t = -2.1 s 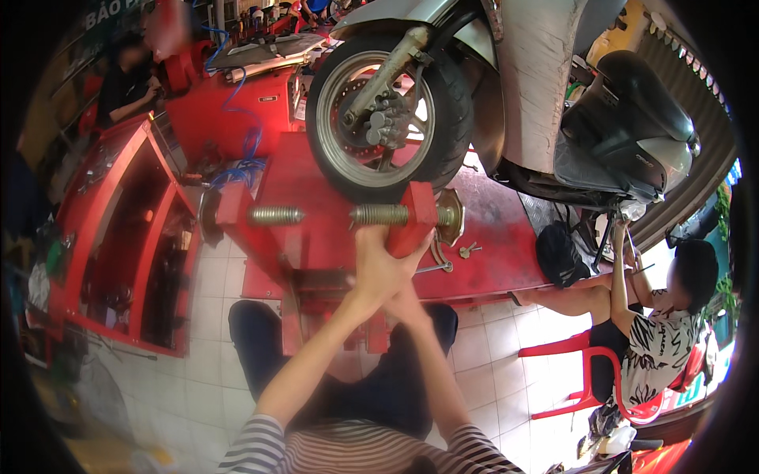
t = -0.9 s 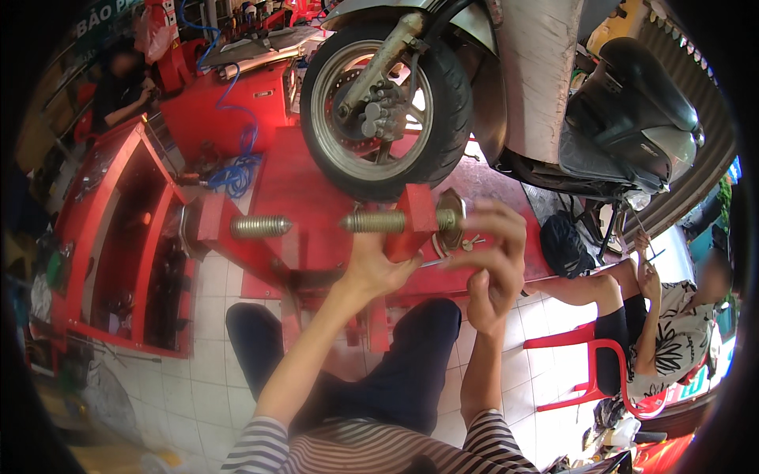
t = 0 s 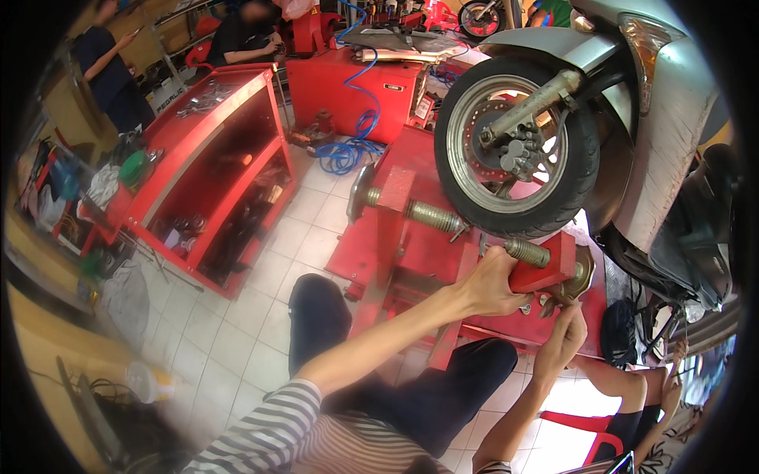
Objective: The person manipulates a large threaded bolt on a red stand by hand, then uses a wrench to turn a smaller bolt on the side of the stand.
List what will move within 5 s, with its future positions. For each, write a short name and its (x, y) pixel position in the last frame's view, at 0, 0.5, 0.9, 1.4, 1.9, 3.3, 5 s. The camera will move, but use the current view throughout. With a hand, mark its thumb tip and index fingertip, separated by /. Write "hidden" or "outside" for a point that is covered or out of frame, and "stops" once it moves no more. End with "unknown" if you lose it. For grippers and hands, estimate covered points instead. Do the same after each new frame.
large threaded bolt with handwheel: (553, 261) (557, 242) (548, 247) (545, 265) (537, 260) (539, 218) (546, 248)
left hand: (533, 288)/(538, 270) (532, 283)/(539, 250) (527, 283)/(535, 249) (514, 298)/(524, 263) (534, 285)/(538, 254) (532, 248)/(524, 242) (532, 275)/(536, 244)
right hand: (575, 300)/(550, 291) (595, 265)/(563, 274) (615, 294)/(568, 277) (614, 293)/(575, 271) (588, 298)/(553, 294) (604, 236)/(561, 244) (593, 286)/(561, 268)

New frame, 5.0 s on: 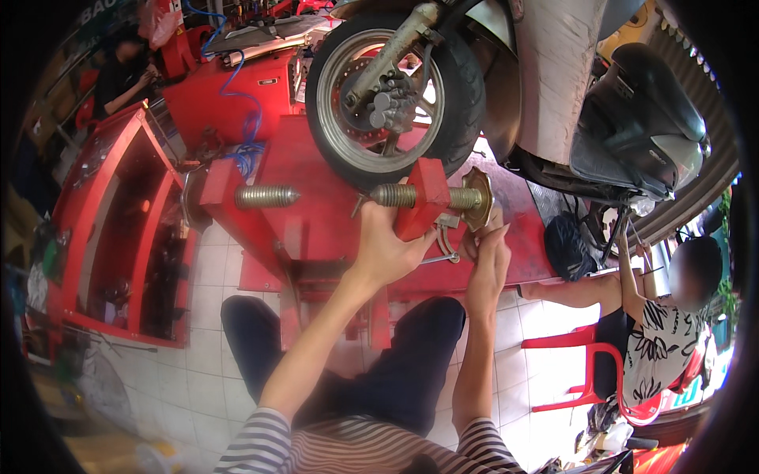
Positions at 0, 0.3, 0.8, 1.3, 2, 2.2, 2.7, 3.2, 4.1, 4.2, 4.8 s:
large threaded bolt with handwheel: (436, 197) (439, 191) (443, 195) (438, 179) (440, 184) (447, 190) (450, 199) (450, 193) (454, 195) stops
left hand: (432, 229)/(425, 195) (432, 226)/(426, 195) (435, 227)/(425, 196) (424, 213)/(411, 206) (424, 219)/(414, 199) (429, 224)/(421, 193) (430, 230)/(423, 201) (423, 218)/(410, 223) (442, 217)/(430, 195) stops
right hand: (505, 222)/(462, 212) (528, 207)/(480, 198) (484, 210)/(481, 166) (517, 204)/(464, 207) (523, 180)/(466, 180) (551, 208)/(488, 208) (554, 219)/(485, 216) (496, 186)/(471, 170) (511, 196)/(495, 172) (519, 200)/(506, 170) (491, 222)/(498, 169)

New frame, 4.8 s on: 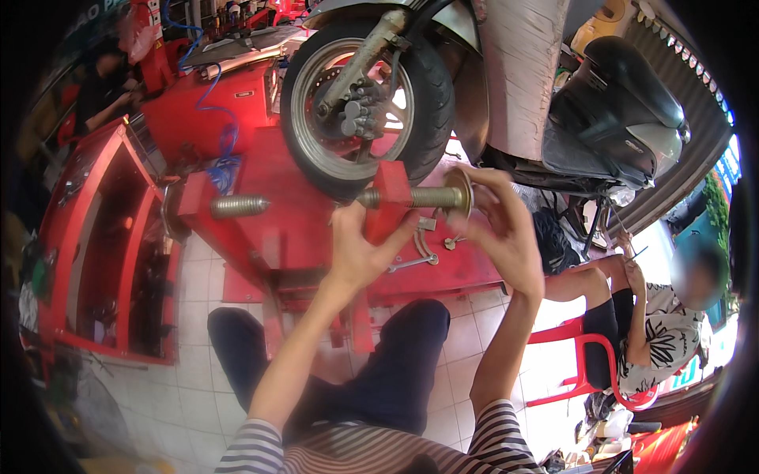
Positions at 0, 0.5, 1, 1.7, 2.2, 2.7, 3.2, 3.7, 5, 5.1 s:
large threaded bolt with handwheel: (423, 197) (427, 202) (430, 208) (410, 215) (409, 210) (412, 210) (412, 212) (417, 215) stops
left hand: (413, 219)/(401, 203) (418, 220)/(406, 201) (411, 232)/(406, 200) (386, 235)/(383, 199) (383, 229)/(373, 228) (383, 228)/(372, 234) (381, 228)/(370, 232) (387, 236)/(380, 192) (382, 237)/(371, 228) (383, 237)/(372, 229)
right hand: (460, 222)/(464, 170) (497, 204)/(480, 168) (439, 231)/(472, 194) (437, 253)/(443, 178) (433, 235)/(443, 181) (449, 236)/(461, 178) (446, 241)/(456, 175) (454, 240)/(469, 182) (473, 224)/(449, 190) (476, 210)/(439, 196)

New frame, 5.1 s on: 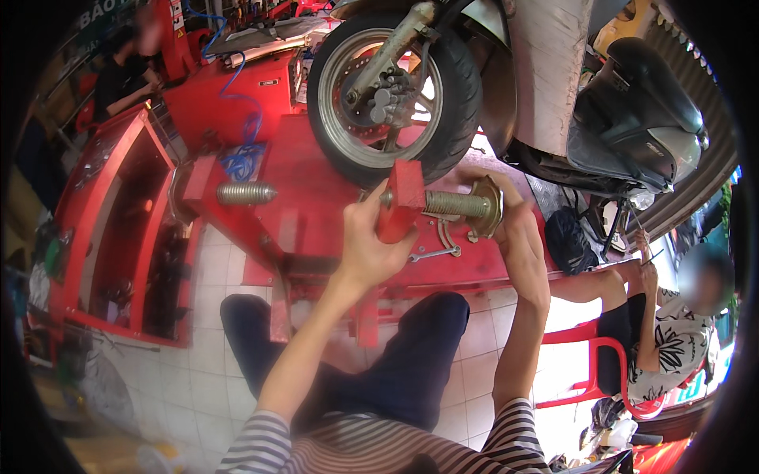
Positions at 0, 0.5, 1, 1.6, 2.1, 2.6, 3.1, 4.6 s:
large threaded bolt with handwheel: (452, 204) (457, 203) (461, 202) (469, 209) (457, 206) (457, 204) (459, 205) (466, 210)
left hand: (412, 222)/(402, 214) (421, 228)/(404, 176) (424, 228)/(402, 178) (424, 228)/(407, 175) (414, 228)/(408, 178) (411, 226)/(406, 174) (412, 225)/(405, 175) (420, 231)/(410, 186)
right hand: (507, 196)/(471, 182) (494, 204)/(499, 172) (479, 220)/(477, 179) (472, 223)/(487, 175) (453, 226)/(479, 175) (470, 215)/(477, 180) (463, 235)/(453, 191) (465, 241)/(476, 171)

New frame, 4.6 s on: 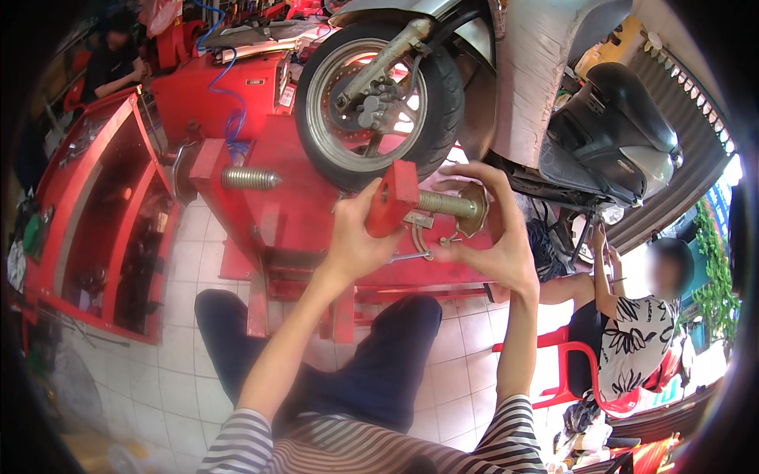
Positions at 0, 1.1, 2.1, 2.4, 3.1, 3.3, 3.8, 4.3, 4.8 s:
right hand: (447, 233)/(460, 171) (441, 218)/(448, 191) (451, 217)/(461, 166) (461, 216)/(444, 199) (440, 223)/(443, 195) (447, 210)/(458, 197) (448, 235)/(436, 193) (455, 236)/(451, 186) (445, 218)/(466, 191)

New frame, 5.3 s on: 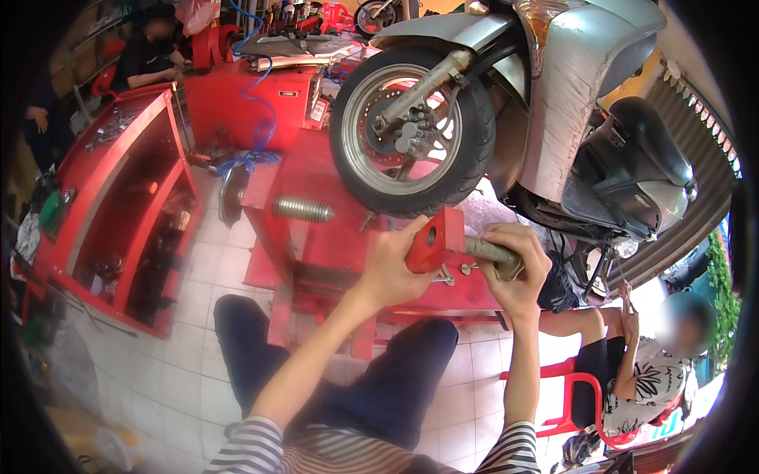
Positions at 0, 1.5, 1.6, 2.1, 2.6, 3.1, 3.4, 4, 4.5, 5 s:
large threaded bolt with handwheel: (490, 251) (475, 240) (477, 242) (485, 244) (485, 241) (478, 241) (480, 239) (442, 252) (432, 272) (436, 270)
left hand: (430, 259)/(433, 218) (434, 261)/(430, 210) (435, 261)/(431, 211) (431, 253)/(432, 219) (432, 249)/(430, 228) (427, 255)/(430, 212) (429, 257)/(430, 213) (432, 238)/(426, 218) (429, 217)/(422, 207) (426, 220)/(423, 188)
right hand: (478, 254)/(490, 231) (483, 252)/(483, 223) (483, 252)/(484, 223) (480, 253)/(482, 231) (476, 261)/(504, 217) (473, 243)/(487, 220) (476, 259)/(478, 222) (437, 252)/(445, 252) (424, 275)/(430, 260) (436, 273)/(434, 261)

